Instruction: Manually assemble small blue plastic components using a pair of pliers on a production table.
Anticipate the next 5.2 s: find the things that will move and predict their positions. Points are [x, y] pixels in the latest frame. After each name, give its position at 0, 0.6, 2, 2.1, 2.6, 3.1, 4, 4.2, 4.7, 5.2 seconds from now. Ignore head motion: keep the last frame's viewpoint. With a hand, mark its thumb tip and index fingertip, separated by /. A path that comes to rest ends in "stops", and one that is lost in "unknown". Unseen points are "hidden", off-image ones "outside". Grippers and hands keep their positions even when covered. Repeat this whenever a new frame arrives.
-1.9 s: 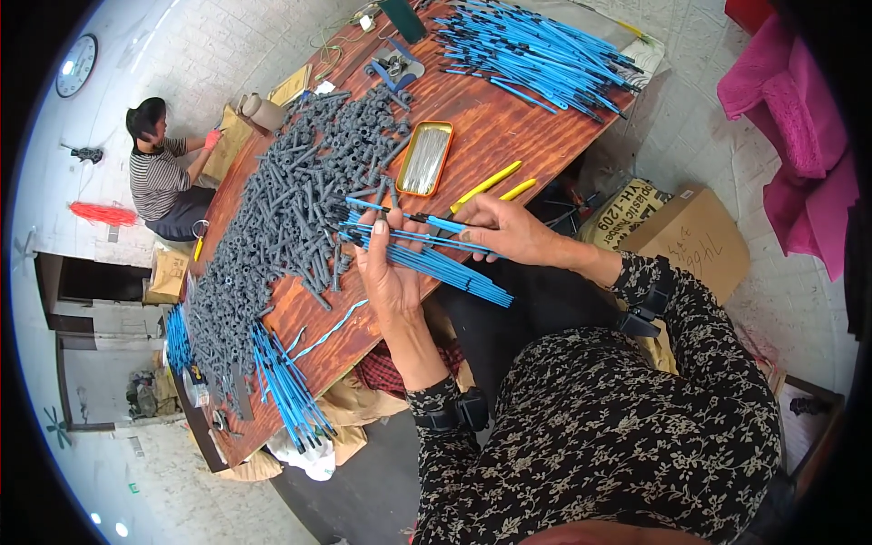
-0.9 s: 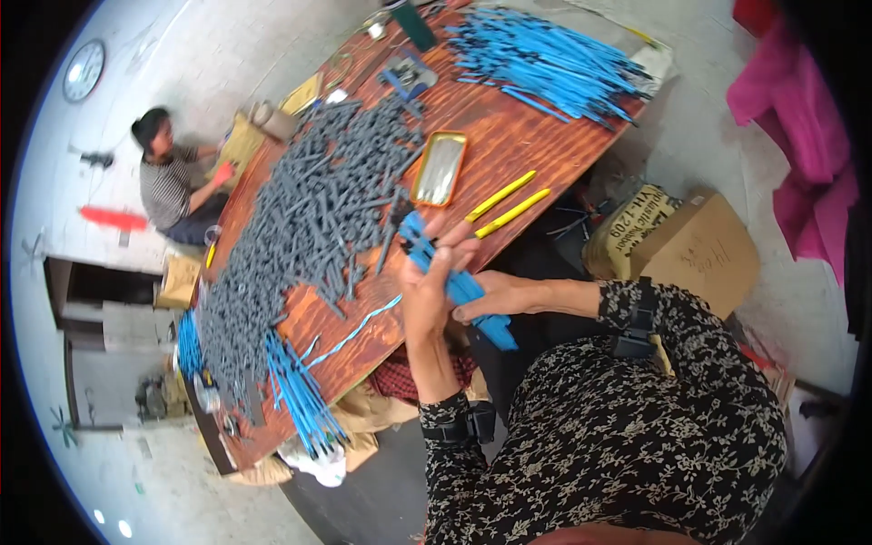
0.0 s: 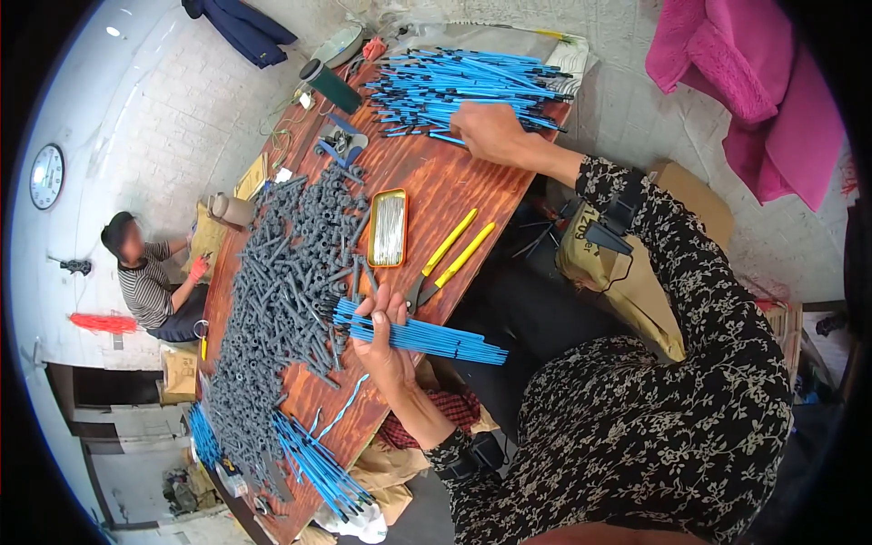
blue folding rod with black joints: hidden hidden [407, 106] [392, 111] [424, 175] [400, 167] [403, 292] [392, 293] [390, 301] [398, 315]
right hand: [466, 131]/[462, 127] [445, 103]/[454, 97] [438, 81]/[438, 99] [432, 87]/[431, 107] [456, 173]/[462, 151] [478, 183]/[474, 179] [481, 272]/[470, 265] [474, 273]/[458, 265] [480, 291]/[460, 284] [484, 307]/[468, 300]

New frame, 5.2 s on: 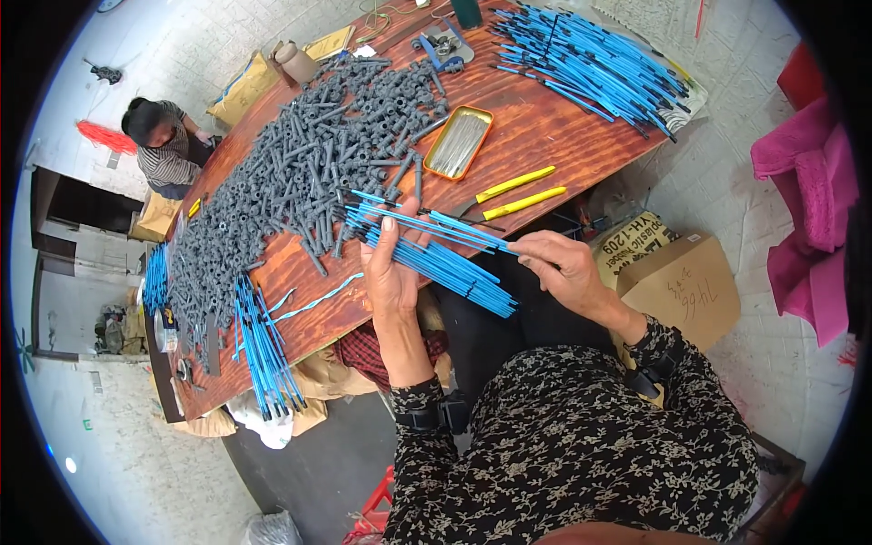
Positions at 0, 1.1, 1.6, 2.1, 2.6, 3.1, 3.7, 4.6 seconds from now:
bundle of blue rods with black tips: [436, 263] [443, 310] [451, 312] [450, 313] [447, 313] [455, 327] [449, 319] [447, 321]
blue folding rod with black joints: [570, 95] [570, 95] [570, 95] [570, 95] [570, 95] [570, 95] [546, 92] [612, 61]
left hand: [386, 223]/[382, 204] [455, 298]/[447, 266] [454, 289]/[452, 265] [440, 283]/[442, 265] [437, 284]/[441, 266] [436, 293]/[442, 279] stops
right hand: [525, 259]/[515, 245] [450, 352]/[441, 329] [448, 343]/[443, 337] [449, 342]/[447, 338] [444, 253]/[438, 240] [425, 261]/[410, 250] [576, 98]/[577, 101] [597, 56]/[585, 58]

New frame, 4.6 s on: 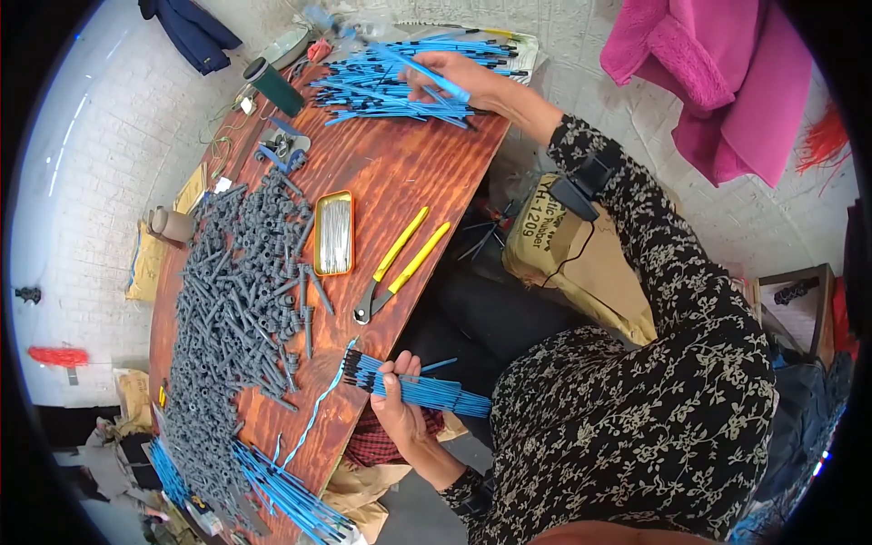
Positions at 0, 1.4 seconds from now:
right hand: [409, 73]/[401, 81] [464, 99]/[481, 102]

